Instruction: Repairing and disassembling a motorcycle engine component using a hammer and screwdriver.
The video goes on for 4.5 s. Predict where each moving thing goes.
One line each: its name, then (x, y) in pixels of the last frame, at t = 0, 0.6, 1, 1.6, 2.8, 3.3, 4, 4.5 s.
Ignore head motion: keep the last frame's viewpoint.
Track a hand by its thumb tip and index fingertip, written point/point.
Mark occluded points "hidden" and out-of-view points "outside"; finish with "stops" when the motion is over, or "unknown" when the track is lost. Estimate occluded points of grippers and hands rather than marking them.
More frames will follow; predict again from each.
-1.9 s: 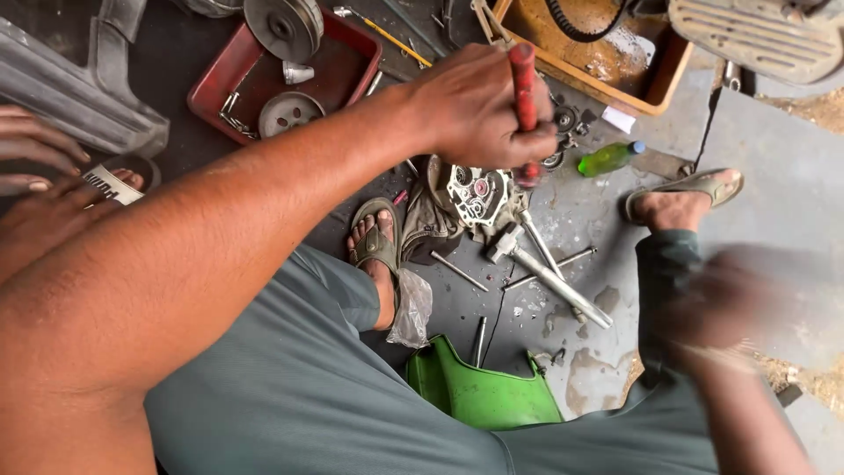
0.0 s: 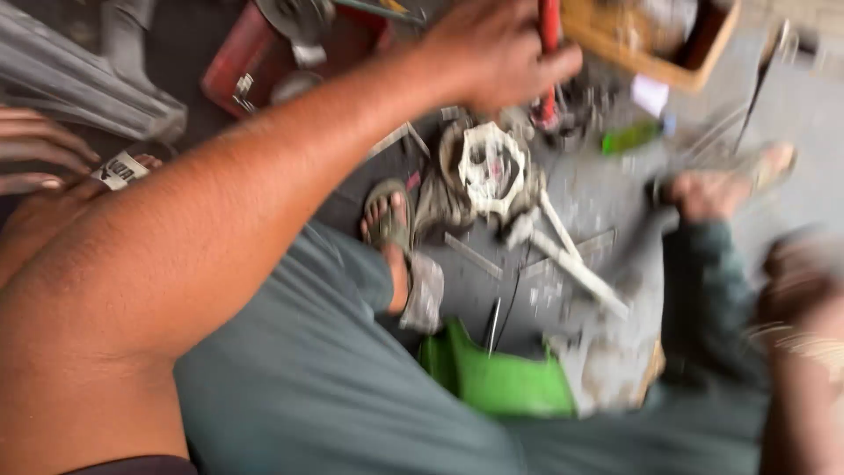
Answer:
red T-handle socket wrench: (549, 55) (542, 54) (510, 34) (457, 117) (463, 280) stops
silver gearbox cover: (491, 168) (491, 168) (491, 168) (491, 168) (491, 168) (540, 183) (475, 177) (495, 179)
long steel bolt: hidden hidden (677, 213) (649, 231) (570, 258) (559, 260) (555, 267) (544, 250)
left hand: (563, 80)/(535, 87) (577, 35)/(552, 59) (544, 38)/(505, 51) (504, 134)/(463, 143) (455, 284)/(464, 277) (462, 171)/(439, 134) (428, 171)/(417, 140) (459, 169)/(441, 133)
right hand: (639, 278)/(652, 288) (733, 242)/(710, 259) (643, 273)/(636, 245) (630, 280)/(632, 260) (566, 275)/(573, 272) (552, 275)/(565, 268) (543, 287)/(557, 272) (536, 287)/(547, 270)

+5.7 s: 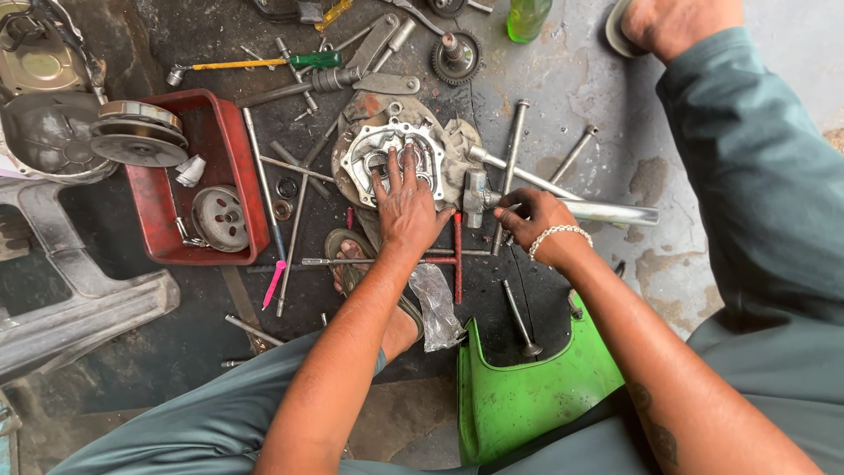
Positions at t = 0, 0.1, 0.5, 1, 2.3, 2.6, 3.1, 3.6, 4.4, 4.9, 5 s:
left hand: (451, 213)/(417, 185) (450, 212)/(417, 187) (449, 212)/(417, 194) (449, 209)/(414, 196) (433, 3)/(426, 23) (428, 12)/(429, 22) (430, 30)/(423, 22) (436, 16)/(423, 18) (290, 344)/(295, 275) (139, 291)/(131, 218) (134, 292)/(134, 216)
right hand: (496, 212)/(504, 208) (497, 214)/(505, 209) (496, 216)/(503, 211) (495, 216)/(503, 211) (499, 226)/(508, 219) (498, 225)/(508, 220) (496, 225)/(505, 220) (495, 224)/(505, 219) (487, 214)/(498, 210) (505, 225)/(517, 219) (500, 229)/(511, 225)

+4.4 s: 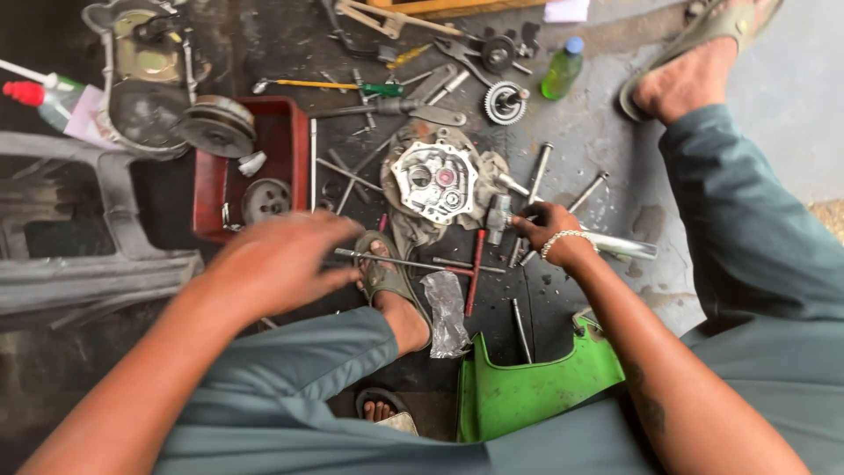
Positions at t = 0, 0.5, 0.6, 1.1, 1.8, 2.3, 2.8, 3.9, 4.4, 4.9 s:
left hand: (350, 282)/(360, 227) (245, 210)/(244, 156) (241, 210)/(244, 156) (307, 260)/(318, 215) (451, 223)/(451, 168) (465, 215)/(446, 177) (471, 211)/(442, 171) (454, 284)/(448, 265) (445, 271)/(455, 251) (459, 265)/(452, 261)
right hand: (514, 219)/(522, 219) (525, 236)/(536, 234) (520, 239)/(529, 239) (506, 248)/(517, 249) (498, 243)/(509, 239) (502, 240)/(513, 236) (505, 235)/(514, 231) (523, 207)/(532, 210) (517, 220)/(528, 220) (521, 230)/(532, 230)

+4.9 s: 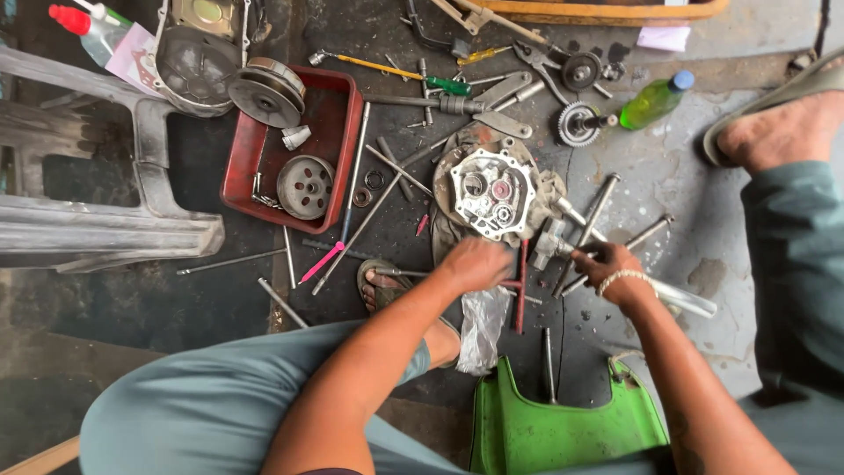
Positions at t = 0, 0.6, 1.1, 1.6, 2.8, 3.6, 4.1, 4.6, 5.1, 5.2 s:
silver gearbox cover: (492, 193) (492, 193) (492, 193) (492, 193) (483, 198) (480, 200) (476, 194) stops
yellow screwdriver with green handle: (409, 75) (413, 69) (456, 98) (558, 245) (571, 224) (561, 161) (509, 263) (522, 268) (531, 265) (530, 264)
left hand: (496, 276)/(489, 270) (445, 84)/(445, 70) (474, 137)/(501, 141) (490, 201)/(498, 172) (470, 164)/(443, 148) (473, 169)/(450, 153) (464, 162)/(443, 157) (457, 160)/(438, 155) (468, 187)/(473, 179) (469, 192)/(481, 186)
right hand: (572, 253)/(579, 255) (565, 266)/(570, 268) (564, 231)/(585, 213) (576, 280)/(589, 267) (617, 247)/(592, 230) (590, 158)/(605, 152) (528, 322)/(526, 285) (556, 336)/(545, 294) (556, 306)/(557, 295) (555, 307)/(555, 295)

